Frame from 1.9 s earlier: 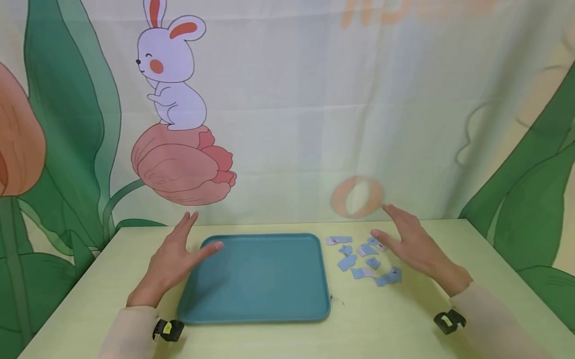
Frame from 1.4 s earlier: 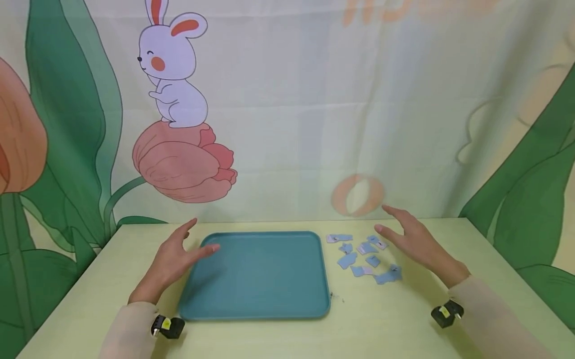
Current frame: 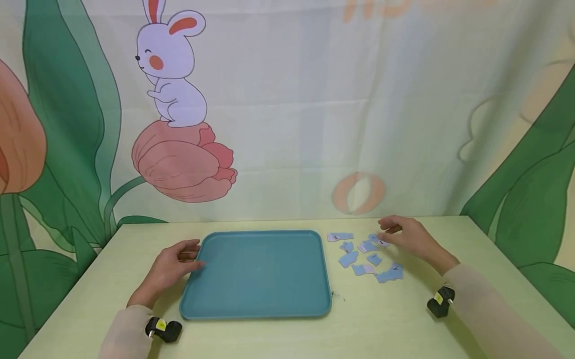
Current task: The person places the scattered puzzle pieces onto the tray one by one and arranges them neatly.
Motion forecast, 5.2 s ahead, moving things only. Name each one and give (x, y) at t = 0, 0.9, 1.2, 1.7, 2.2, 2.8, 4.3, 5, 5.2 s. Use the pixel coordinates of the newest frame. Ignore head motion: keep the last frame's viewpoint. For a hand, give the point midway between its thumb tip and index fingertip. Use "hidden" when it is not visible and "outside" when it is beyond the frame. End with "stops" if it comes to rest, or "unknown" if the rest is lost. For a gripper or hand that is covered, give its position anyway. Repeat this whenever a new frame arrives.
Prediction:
blue and pink puzzle piece: (377, 239) (377, 239) (376, 239) (375, 239) (377, 236) (348, 230) (262, 232) (235, 239) (232, 241)
right hand: (371, 225) (371, 234) (371, 236) (373, 238) (372, 234) (346, 228) (268, 230) (243, 237) (240, 237)

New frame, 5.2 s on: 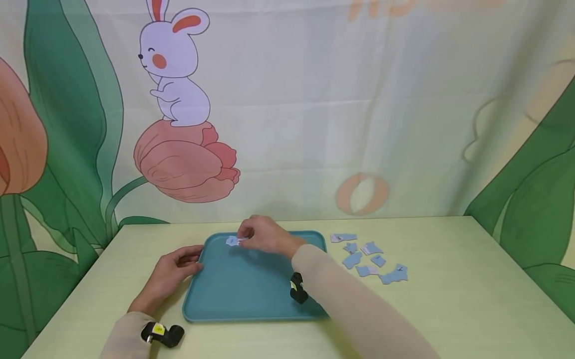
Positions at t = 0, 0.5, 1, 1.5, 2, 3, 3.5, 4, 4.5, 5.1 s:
blue and pink puzzle piece: (234, 241) (226, 243) (222, 244) stops
right hand: (243, 238) (234, 239) (231, 239) (230, 240) (228, 240) (240, 228) (271, 217) (311, 217) (339, 218) (358, 222)

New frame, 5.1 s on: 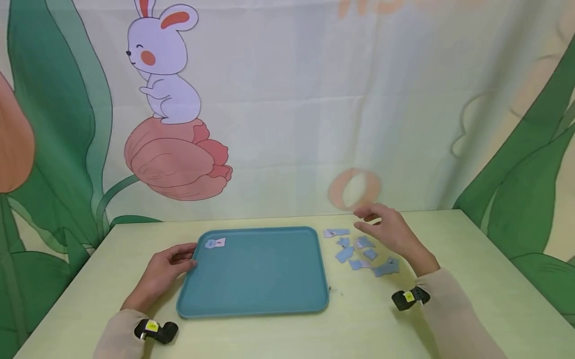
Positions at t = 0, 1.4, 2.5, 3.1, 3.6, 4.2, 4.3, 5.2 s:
blue puzzle piece with pale edge: (363, 243) (364, 243) (365, 240) (364, 238) (366, 236) (364, 230) (362, 229) (318, 221)
right hand: (350, 217) (359, 235) (362, 237) (361, 234) (362, 234) (361, 227) (359, 227) (319, 221)

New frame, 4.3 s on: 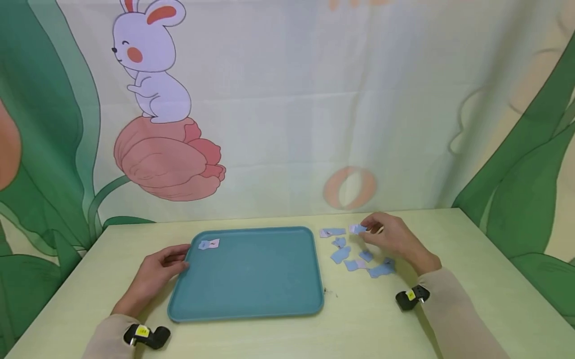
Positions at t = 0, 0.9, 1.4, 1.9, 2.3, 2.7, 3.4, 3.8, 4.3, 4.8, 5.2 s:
blue puzzle piece with pale edge: (358, 229) (313, 222) (287, 221) (268, 223) (254, 223) (245, 227) (235, 236) (235, 238) stops
right hand: (356, 227) (314, 222) (289, 220) (270, 221) (258, 221) (249, 223) (241, 232) stops

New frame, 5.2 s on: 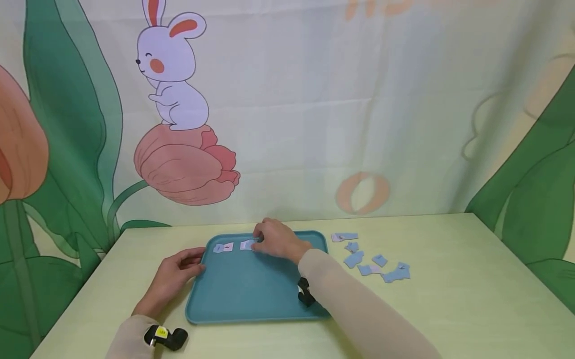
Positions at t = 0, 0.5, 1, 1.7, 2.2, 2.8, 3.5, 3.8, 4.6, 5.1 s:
right hand: (256, 238) (272, 230) (295, 223) (329, 221) (339, 221) (342, 225) (344, 230) stops

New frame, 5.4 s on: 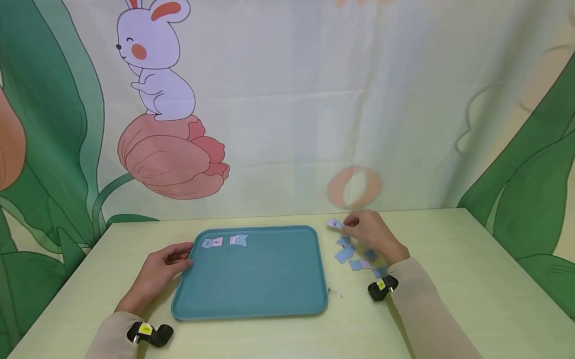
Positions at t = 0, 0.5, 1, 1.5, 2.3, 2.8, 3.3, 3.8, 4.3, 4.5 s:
long blue and pink puzzle piece: (339, 225) (333, 215) (317, 215) (298, 217) (271, 229) (265, 237) stops
right hand: (339, 223) (334, 214) (321, 215) (303, 216) (277, 225) (271, 232) stops

